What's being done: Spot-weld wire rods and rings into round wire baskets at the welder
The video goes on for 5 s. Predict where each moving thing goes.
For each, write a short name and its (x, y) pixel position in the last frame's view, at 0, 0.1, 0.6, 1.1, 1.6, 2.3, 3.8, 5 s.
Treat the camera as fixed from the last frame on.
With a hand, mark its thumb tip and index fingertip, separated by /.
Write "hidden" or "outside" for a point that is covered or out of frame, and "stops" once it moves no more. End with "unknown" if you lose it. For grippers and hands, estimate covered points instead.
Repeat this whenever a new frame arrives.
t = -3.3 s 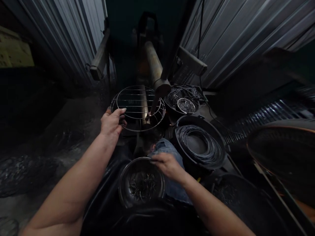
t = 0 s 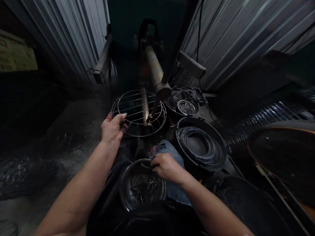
round wire basket: (139, 113) (140, 114) (142, 113) (140, 113) (139, 115) (141, 112) (143, 108) (141, 112)
short wire rod: hidden hidden hidden hidden (180, 166) (153, 127) (149, 121) hidden
left hand: (126, 115)/(117, 116) (127, 115)/(118, 116) (130, 115)/(122, 117) (127, 116)/(119, 116) (127, 119)/(119, 119) (130, 115)/(121, 116) (132, 111)/(124, 112) (128, 110)/(120, 110)
right hand: (158, 168)/(151, 170) (170, 161)/(165, 163) (178, 169)/(174, 170) (177, 170)/(172, 170) (180, 170)/(176, 162) (155, 131)/(151, 132) (150, 122)/(149, 122) (144, 189)/(143, 187)

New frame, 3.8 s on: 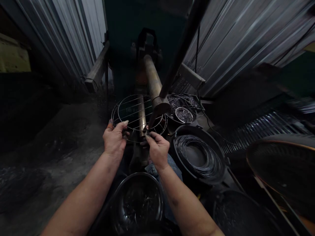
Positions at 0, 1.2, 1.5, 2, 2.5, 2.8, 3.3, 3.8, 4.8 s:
round wire basket: (139, 118) (138, 121) (136, 121) (139, 125) (141, 123) (140, 121) (137, 120) stops
short wire rod: hidden hidden hidden hidden (150, 173) (148, 137) (145, 141) (146, 135) (147, 134)
left hand: (128, 121)/(119, 122) (123, 120)/(114, 119) (123, 124)/(114, 125) (127, 128)/(117, 129) (128, 127)/(118, 127) (129, 126)/(120, 126) (127, 127)/(117, 125) (124, 124)/(116, 123) (127, 121)/(115, 122)
right hand: (146, 134)/(146, 134) (138, 209)/(137, 206) (142, 212)/(140, 205) (149, 204)/(145, 204) (153, 176)/(148, 175) (150, 139)/(148, 136) (147, 142)/(145, 141) (148, 137)/(146, 136) (149, 138)/(148, 136)

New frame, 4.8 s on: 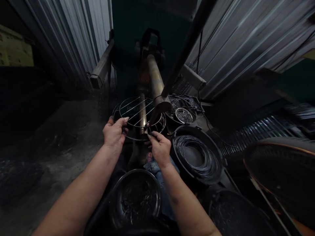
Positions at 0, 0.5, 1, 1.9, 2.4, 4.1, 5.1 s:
round wire basket: (139, 118) (140, 120) (137, 121) (131, 121) (135, 119) (139, 119) (140, 121)
right hand: (150, 136)/(148, 134) (150, 137)/(149, 135) (141, 198)/(136, 198) (147, 147)/(142, 146) (146, 138)/(145, 138) (140, 205)/(138, 203) (151, 152)/(148, 151)

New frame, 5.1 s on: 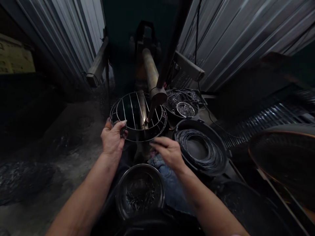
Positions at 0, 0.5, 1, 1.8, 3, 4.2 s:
short wire rod: (150, 142) (149, 130) (149, 127) (148, 125) hidden hidden
left hand: (126, 121)/(118, 120) (125, 119)/(118, 117) (125, 118)/(118, 117) (126, 114)/(117, 115) (119, 116)/(112, 116) (123, 124)/(113, 123)
right hand: (151, 145)/(148, 145) (151, 131)/(149, 130) (150, 128)/(149, 129) (149, 126)/(148, 127) (138, 198)/(136, 196) (162, 152)/(160, 154)

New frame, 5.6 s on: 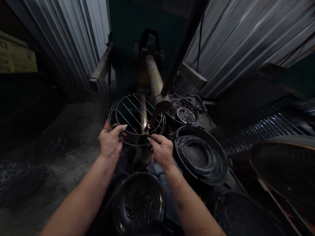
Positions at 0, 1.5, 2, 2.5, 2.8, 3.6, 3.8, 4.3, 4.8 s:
short wire rod: hidden hidden hidden hidden hidden (149, 136) (151, 142) (149, 135) (150, 134)
right hand: (149, 138)/(147, 136) (150, 132)/(149, 132) (153, 136)/(151, 135) (145, 204)/(144, 203) (149, 206)/(145, 205) (152, 139)/(149, 136) (153, 143)/(150, 142) (150, 137)/(147, 135) (152, 137)/(151, 136)

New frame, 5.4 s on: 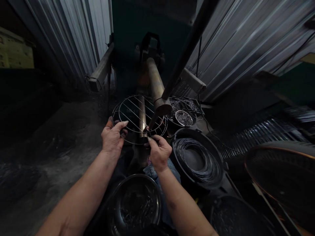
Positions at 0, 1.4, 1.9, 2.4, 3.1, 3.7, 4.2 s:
round wire basket: (139, 119) (141, 120) (140, 120) (131, 128) (135, 127) (134, 125) (135, 124)
left hand: (128, 122)/(118, 120) (127, 120)/(118, 118) (128, 108)/(124, 103) (114, 132)/(104, 132) (123, 132)/(113, 131) (122, 130)/(113, 126) (120, 127)/(114, 122)
right hand: (150, 138)/(149, 138) (148, 139)/(147, 137) (149, 140)/(147, 137) (140, 188)/(136, 187) (145, 205)/(137, 204) (149, 143)/(148, 143) (150, 140)/(148, 139)

